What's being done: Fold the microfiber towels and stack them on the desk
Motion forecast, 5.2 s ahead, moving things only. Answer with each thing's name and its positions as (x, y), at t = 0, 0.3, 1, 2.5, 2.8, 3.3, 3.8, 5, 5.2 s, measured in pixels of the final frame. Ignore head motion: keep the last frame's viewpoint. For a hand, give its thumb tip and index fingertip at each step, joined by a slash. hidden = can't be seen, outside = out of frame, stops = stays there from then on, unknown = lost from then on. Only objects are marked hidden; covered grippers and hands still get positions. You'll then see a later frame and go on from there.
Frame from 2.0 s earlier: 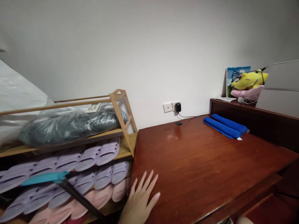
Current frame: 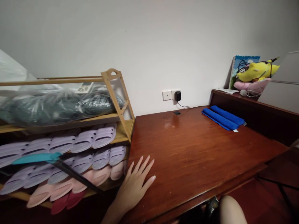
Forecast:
gray-blue microfiber towel: hidden hidden hidden (193, 150) (190, 155) (171, 152) (133, 179) (133, 173) (134, 173)
loose bright blue microfiber towel: hidden hidden hidden (234, 202) (229, 199) (217, 165) hidden (213, 139) (227, 126)
rolled bright blue microfiber towel: hidden hidden hidden (213, 148) (210, 144) (186, 138) (155, 157) stops

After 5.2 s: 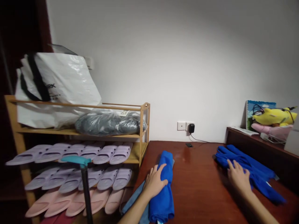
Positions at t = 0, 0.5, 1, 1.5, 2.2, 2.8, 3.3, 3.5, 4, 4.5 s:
gray-blue microfiber towel: (139, 200) (163, 207) (169, 197) (169, 198) (173, 196) (174, 203) outside outside outside outside
loose bright blue microfiber towel: (245, 170) (245, 177) stops
rolled bright blue microfiber towel: (163, 187) (179, 182) (259, 171) stops
left hand: (163, 180)/(165, 163) (175, 177)/(171, 165) (178, 214)/(180, 194) outside/(187, 209) outside/(166, 215) outside outside outside outside/(160, 222) outside/(168, 210)
right hand: (227, 171)/(224, 163) (183, 196)/(182, 177) (256, 174)/(260, 171) (203, 206)/(198, 191) (189, 223)/(181, 207) outside (201, 204)/(193, 195) (198, 187)/(190, 171) outside/(157, 200) (236, 216)/(232, 209)

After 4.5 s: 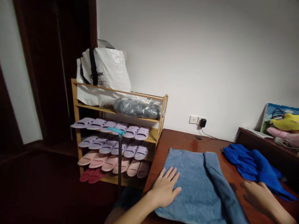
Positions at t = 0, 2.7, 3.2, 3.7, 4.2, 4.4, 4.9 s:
gray-blue microfiber towel: (199, 187) hidden (209, 189) (199, 192) (197, 181) (197, 181) (198, 186)

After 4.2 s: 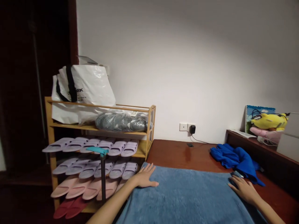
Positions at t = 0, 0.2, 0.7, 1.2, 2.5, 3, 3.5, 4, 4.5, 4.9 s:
gray-blue microfiber towel: (189, 198) (189, 197) (192, 202) (191, 208) (198, 198) stops
left hand: (158, 186)/(155, 167) (157, 187)/(155, 167) (157, 176)/(156, 166) (157, 178)/(156, 167) (155, 212)/(161, 192) (155, 211)/(161, 191) unknown
right hand: (228, 185)/(228, 180) (236, 183)/(235, 178) (254, 184)/(249, 180) (243, 185)/(242, 179) (260, 213)/(252, 197) unknown

